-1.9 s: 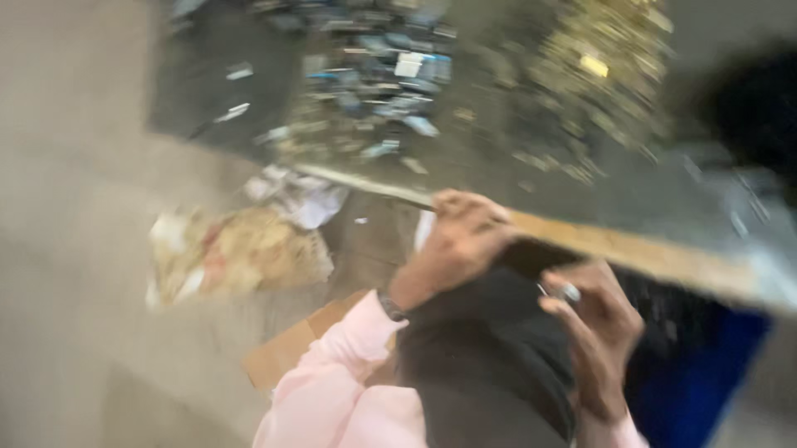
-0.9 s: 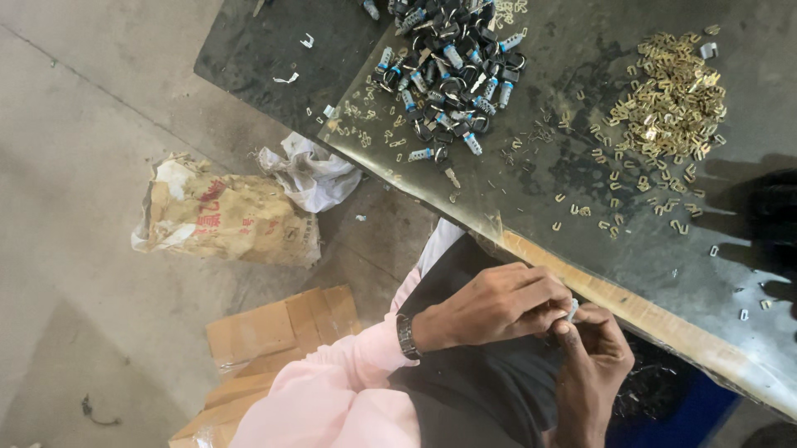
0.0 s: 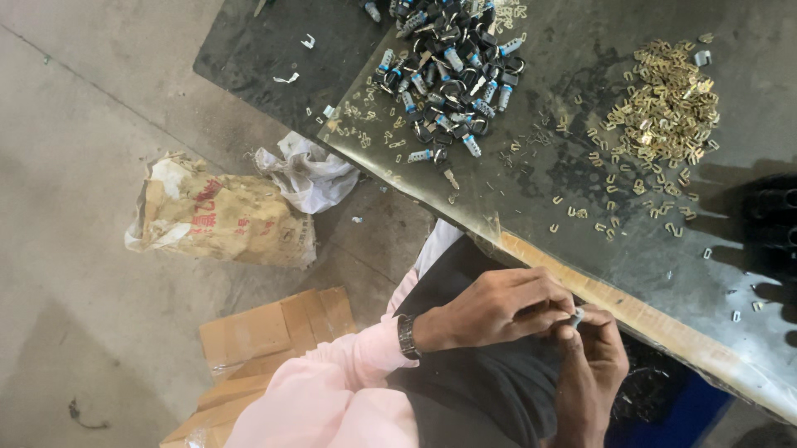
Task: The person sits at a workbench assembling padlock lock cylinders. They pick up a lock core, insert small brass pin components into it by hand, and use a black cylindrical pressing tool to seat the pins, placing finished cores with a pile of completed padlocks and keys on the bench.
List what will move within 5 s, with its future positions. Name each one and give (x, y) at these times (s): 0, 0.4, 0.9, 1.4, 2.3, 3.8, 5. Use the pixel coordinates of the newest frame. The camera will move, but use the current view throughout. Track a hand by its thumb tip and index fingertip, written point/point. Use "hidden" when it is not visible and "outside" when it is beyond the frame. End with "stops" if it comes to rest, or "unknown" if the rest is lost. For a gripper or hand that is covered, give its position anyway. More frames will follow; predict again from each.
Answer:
silver lock core with key: (575, 319) (549, 318) (564, 330) (555, 332) (543, 330) (541, 345) hidden
left hand: (563, 317)/(565, 302) (543, 311)/(545, 300) (546, 310)/(551, 299) (549, 322)/(557, 312) (540, 343)/(542, 327) (523, 340)/(539, 341) (545, 328)/(556, 273)
right hand: (563, 322)/(570, 312) (542, 330)/(556, 326) (568, 340)/(555, 326) (560, 344)/(555, 334) (744, 301)/(794, 303) (576, 330)/(564, 342) (565, 317)/(570, 307)

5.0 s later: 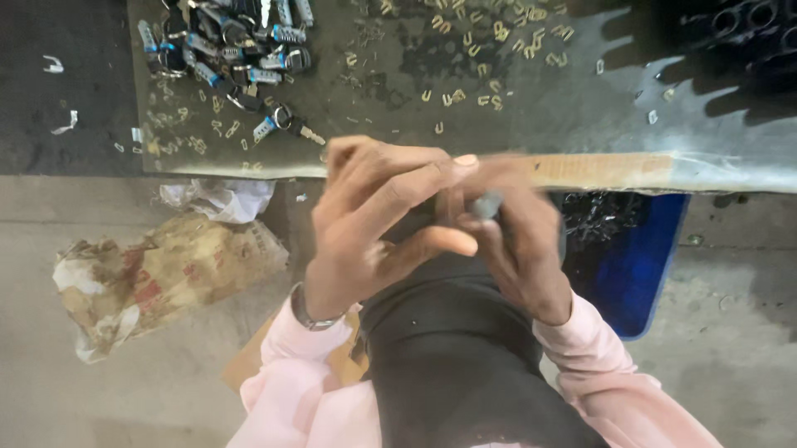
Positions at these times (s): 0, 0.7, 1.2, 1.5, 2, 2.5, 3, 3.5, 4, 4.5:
silver lock core with key: (486, 205) (522, 226) (494, 217) (491, 220) (504, 212) (497, 214) (495, 215) (492, 236) (454, 222) (470, 214)
left hand: (457, 240)/(435, 179) (442, 215)/(443, 202) (466, 212)/(467, 200) (471, 217)/(470, 204) (477, 219)/(472, 205) (483, 221)/(476, 206) (482, 220)/(483, 207) (490, 240)/(493, 219) (460, 228)/(470, 209) (458, 218)/(472, 221)
right hand: (475, 214)/(483, 194) (517, 233)/(502, 227) (496, 230)/(493, 208) (495, 234)/(500, 220) (513, 222)/(501, 209) (509, 226)/(499, 218) (499, 227)/(503, 221) (537, 225)/(546, 202) (684, 66)/(739, 30) (602, 209)/(631, 178)

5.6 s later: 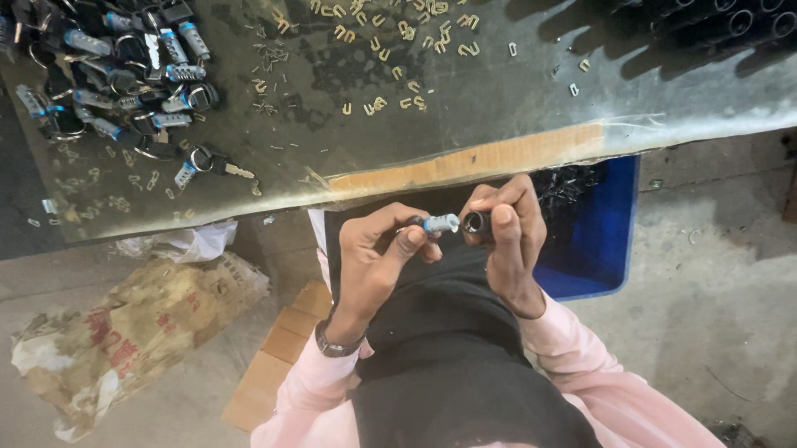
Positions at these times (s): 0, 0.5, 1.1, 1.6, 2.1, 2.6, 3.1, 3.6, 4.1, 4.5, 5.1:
silver lock core with key: (436, 224) (457, 241) (469, 233) (401, 178) (328, 119) (348, 155) (503, 198) (452, 197) (448, 200) stops
black cylindrical lock housing: (477, 224) (471, 234) (480, 233) (452, 167) (433, 115) (447, 120) stops
left hand: (426, 227)/(433, 227) (435, 251)/(448, 242) (452, 241)/(460, 237) (410, 197)/(414, 183) (313, 131)/(303, 125) (336, 177)/(340, 173) (411, 161)/(365, 94) (420, 192)/(392, 138) (393, 195)/(400, 177) (418, 214)/(412, 200) (432, 206)/(426, 199)
right hand: (506, 209)/(486, 207) (465, 205)/(475, 227) (473, 199)/(475, 226) (435, 156)/(446, 162) (433, 122)/(425, 93) (442, 160)/(467, 81) (498, 211)/(473, 190) (455, 201)/(430, 179) (449, 207)/(444, 196) (450, 213)/(451, 203) (452, 214)/(453, 207)

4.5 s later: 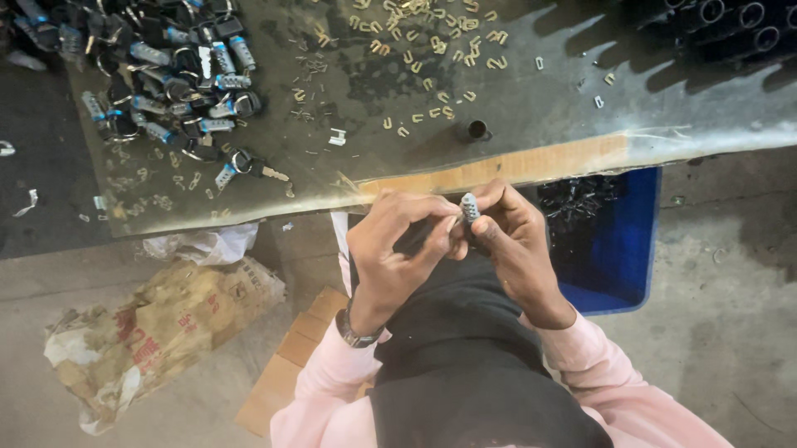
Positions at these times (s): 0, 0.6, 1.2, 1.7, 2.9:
silver lock core with key: (470, 208) (470, 208) (469, 250) (455, 224) (489, 253)
left hand: (447, 220)/(444, 206) (461, 212)/(457, 205) (463, 257)/(462, 236) (435, 229)/(462, 210) (469, 261)/(470, 257)
right hand: (477, 220)/(478, 211) (479, 221)/(480, 215) (544, 193)/(574, 163) (663, 34)/(745, 4) (513, 225)/(506, 237)

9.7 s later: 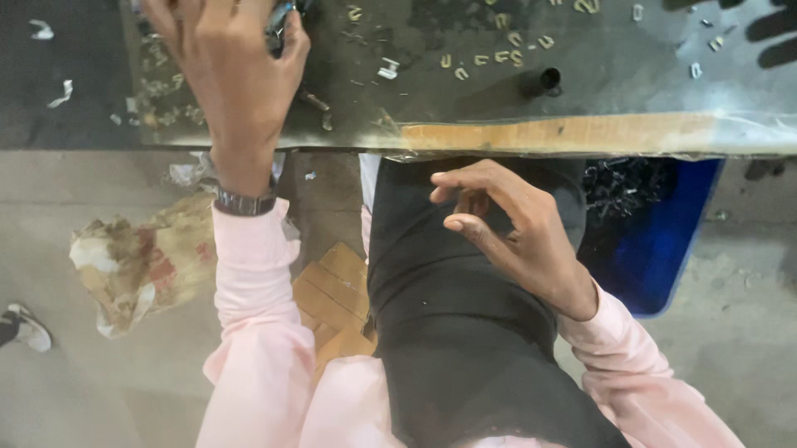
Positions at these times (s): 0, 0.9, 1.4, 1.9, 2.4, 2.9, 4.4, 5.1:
silver lock core with key: (281, 17) (527, 203) (502, 207) (517, 198) (511, 199) (506, 197) (473, 191) (465, 100)
black cylindrical lock housing: (544, 82) (544, 82) (544, 82) (544, 82) (544, 82) (544, 82) (551, 175) (556, 144)
left hand: (282, 29)/(277, 4) (476, 160)/(460, 83) (461, 194)/(457, 177) (469, 191)/(470, 179) (482, 198)/(480, 178) (492, 198)/(488, 184) (456, 200)/(473, 173) (427, 103)/(415, 60)
right hand: (446, 222)/(442, 179) (524, 207)/(494, 194) (494, 222)/(502, 197) (527, 198)/(502, 193) (520, 211)/(507, 188) (516, 212)/(507, 192) (534, 180)/(569, 156) (533, 151)/(568, 130)

